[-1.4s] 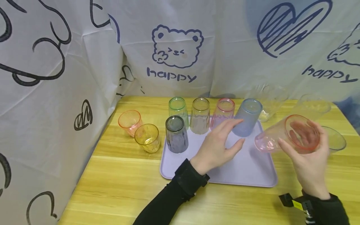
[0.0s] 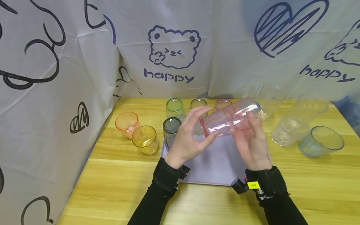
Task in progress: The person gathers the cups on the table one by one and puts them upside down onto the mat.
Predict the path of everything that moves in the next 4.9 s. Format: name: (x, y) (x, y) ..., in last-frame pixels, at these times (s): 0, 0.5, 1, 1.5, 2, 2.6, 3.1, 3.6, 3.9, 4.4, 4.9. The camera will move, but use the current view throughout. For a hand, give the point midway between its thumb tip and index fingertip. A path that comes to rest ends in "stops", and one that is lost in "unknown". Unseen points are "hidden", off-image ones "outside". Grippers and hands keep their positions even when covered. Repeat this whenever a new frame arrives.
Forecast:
tall pink transparent cup: (231, 118) (230, 119) (229, 120) (218, 125) (217, 130) (212, 134) (212, 135) (212, 133) (212, 129) (205, 133) (199, 136)
left hand: (211, 121) (215, 124) (214, 124) (209, 125) (209, 126) (211, 128) (212, 129) (207, 124) (191, 115) (182, 117) (181, 122)
right hand: (242, 107) (240, 111) (238, 110) (238, 110) (225, 124) (208, 136) (208, 137) (207, 135) (205, 131) (199, 131) (194, 134)

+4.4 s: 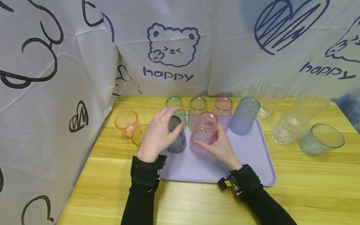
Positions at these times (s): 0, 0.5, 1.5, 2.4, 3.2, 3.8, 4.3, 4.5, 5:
tall pink transparent cup: (204, 131) (199, 135) stops
left hand: (181, 116) (181, 120) (180, 123) (181, 124) (183, 123) (187, 115) (194, 115) (203, 118) (250, 122)
right hand: (199, 130) (194, 133) (199, 135) (200, 136) (202, 133) (208, 125) (221, 119) (231, 118) (273, 111)

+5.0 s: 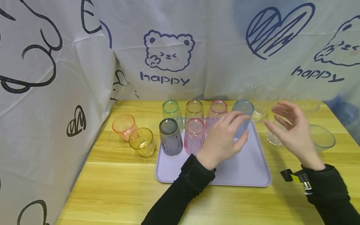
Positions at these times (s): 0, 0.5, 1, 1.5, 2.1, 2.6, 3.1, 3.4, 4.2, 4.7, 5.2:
tall clear cup: (304, 108) (304, 108) (304, 108) (304, 108) (297, 109) (301, 105) (312, 93) (313, 93) (240, 110) (225, 115) (221, 116)
left hand: (243, 124) (271, 123) (274, 126) (274, 127) (275, 128) (272, 126) (261, 120) (250, 115) (205, 105) (196, 106) (201, 106)
right hand: (265, 112) (304, 100) (302, 99) (291, 101) (289, 104) (297, 97) (308, 88) (307, 87) (250, 109) (234, 113) (231, 114)

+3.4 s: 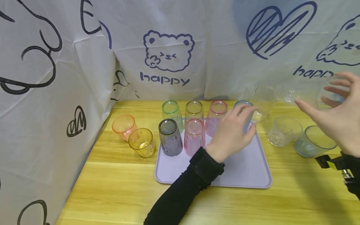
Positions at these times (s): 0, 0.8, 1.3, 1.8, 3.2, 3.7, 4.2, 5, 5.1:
tall clear cup: (312, 94) (240, 112) (225, 117) (221, 118) (219, 126) (218, 130) (220, 131) (227, 130) (228, 131)
left hand: (250, 116) (204, 106) (195, 107) (201, 106) (211, 115) (216, 119) (220, 121) (205, 121) (203, 123)
right hand: (308, 88) (249, 110) (233, 114) (231, 115) (225, 127) (213, 132) (214, 132) (220, 129) (220, 129)

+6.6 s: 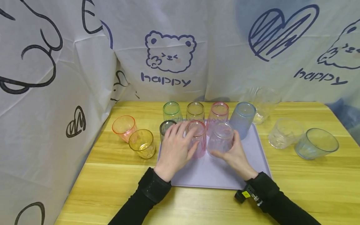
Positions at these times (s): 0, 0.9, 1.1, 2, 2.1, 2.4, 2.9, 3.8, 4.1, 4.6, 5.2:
tall clear cup: (220, 140) (219, 140) (220, 140) (225, 145) stops
left hand: (195, 133) (196, 134) (196, 134) (196, 132) (198, 130) (205, 126) (224, 117) (251, 104) stops
right hand: (216, 139) (218, 140) (218, 140) (233, 137) (239, 135) (253, 129) (267, 110) (264, 94) (261, 95) (258, 98) (258, 98)

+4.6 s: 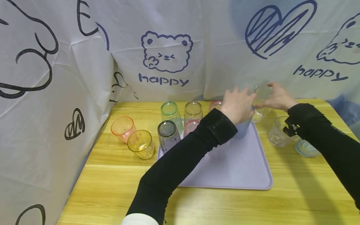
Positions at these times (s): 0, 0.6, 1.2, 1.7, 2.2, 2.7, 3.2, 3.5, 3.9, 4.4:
tall clear glass: (263, 103) (264, 102) (270, 85) (271, 77) (256, 92) (235, 112) (226, 119) (224, 119) (222, 121) (223, 123)
left hand: (250, 105) (250, 104) (243, 93) (231, 88) (215, 96) (205, 104) (201, 105) (201, 106) (205, 109) (207, 111)
right hand: (257, 96) (257, 97) (268, 81) (274, 75) (263, 91) (245, 110) (235, 117) (233, 117) (232, 118) (237, 119)

